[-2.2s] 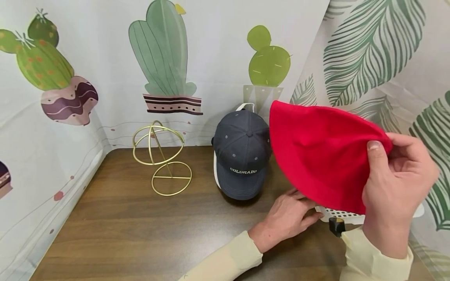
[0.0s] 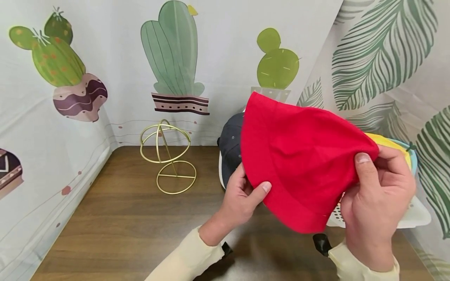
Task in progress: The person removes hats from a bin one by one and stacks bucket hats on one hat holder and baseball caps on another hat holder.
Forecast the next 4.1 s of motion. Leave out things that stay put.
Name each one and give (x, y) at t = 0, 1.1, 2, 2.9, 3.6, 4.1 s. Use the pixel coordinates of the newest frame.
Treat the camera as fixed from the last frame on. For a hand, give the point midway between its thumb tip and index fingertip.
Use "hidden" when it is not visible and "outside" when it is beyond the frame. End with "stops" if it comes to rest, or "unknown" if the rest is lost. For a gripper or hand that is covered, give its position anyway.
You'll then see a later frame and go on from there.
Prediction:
red bucket hat: (304, 160) (262, 153) (272, 161) (275, 166) (285, 162) (277, 164)
left hand: (262, 177) (251, 192) (268, 215) (259, 205) (228, 179) (204, 170)
right hand: (355, 147) (285, 182) (278, 202) (270, 195) (313, 183) (329, 172)

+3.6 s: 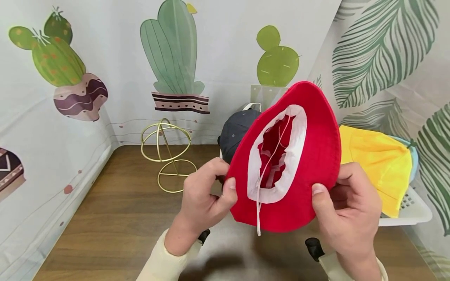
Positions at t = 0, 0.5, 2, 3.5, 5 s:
red bucket hat: (285, 160) (277, 162) (263, 158) (263, 162) (226, 150)
left hand: (228, 177) (205, 168) (183, 152) unknown
right hand: (314, 180) (330, 169) (328, 152) (313, 145) (283, 143)

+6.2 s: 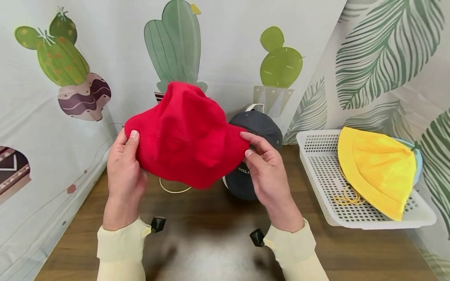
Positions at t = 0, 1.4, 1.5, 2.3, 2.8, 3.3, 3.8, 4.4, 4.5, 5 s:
red bucket hat: (186, 137) (166, 135) (166, 134) (167, 140) (167, 144) (170, 147) (172, 151) stops
left hand: (134, 125) (122, 126) (122, 127) (129, 135) (133, 142) (138, 147) (143, 152) stops
right hand: (238, 141) (207, 138) (206, 138) (199, 143) (198, 147) (199, 151) (198, 156) stops

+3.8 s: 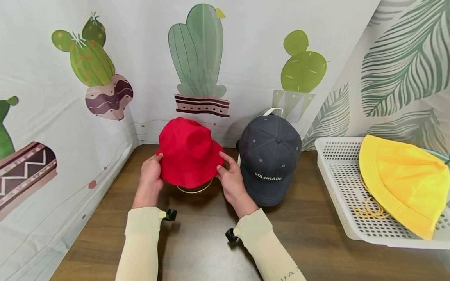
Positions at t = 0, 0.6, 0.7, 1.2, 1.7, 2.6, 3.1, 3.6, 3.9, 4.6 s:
left hand: (160, 152) (162, 154) (162, 154) (161, 155) (161, 154) (148, 143) (150, 134) (156, 132) (160, 134) (182, 144)
right hand: (213, 158) (213, 160) (213, 160) (213, 161) (212, 159) (215, 155) (216, 150) (220, 148) (228, 147) (260, 147)

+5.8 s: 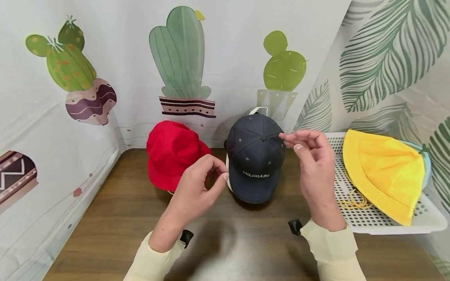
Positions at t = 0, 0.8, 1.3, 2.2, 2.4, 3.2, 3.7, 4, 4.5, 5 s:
yellow bucket hat: (384, 173) (384, 173) (384, 173) (384, 173) (384, 173) (384, 173) (379, 164) (379, 165) (375, 166) (374, 167)
left hand: (221, 174) (240, 190) (252, 196) (284, 207) (291, 207) (326, 216) (335, 217) stops
right hand: (291, 138) (345, 132) (369, 131) (403, 134) (408, 138) (414, 151) (415, 155) (407, 156) (394, 157) (390, 157)

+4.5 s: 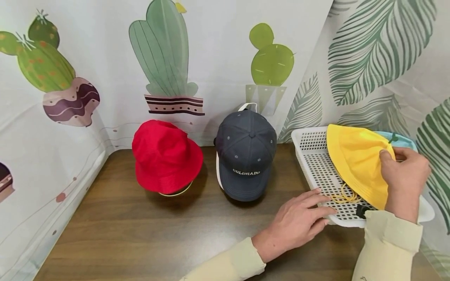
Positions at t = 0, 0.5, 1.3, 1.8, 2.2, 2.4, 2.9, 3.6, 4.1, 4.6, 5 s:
yellow bucket hat: (362, 162) (360, 162) (358, 162) (358, 160) (359, 156) (362, 154) (362, 153) (355, 151) (352, 151) (350, 151) (347, 149)
right hand: (384, 150) (379, 150) (375, 150) (380, 147) (386, 144) (389, 142) (389, 140) (383, 137) stops

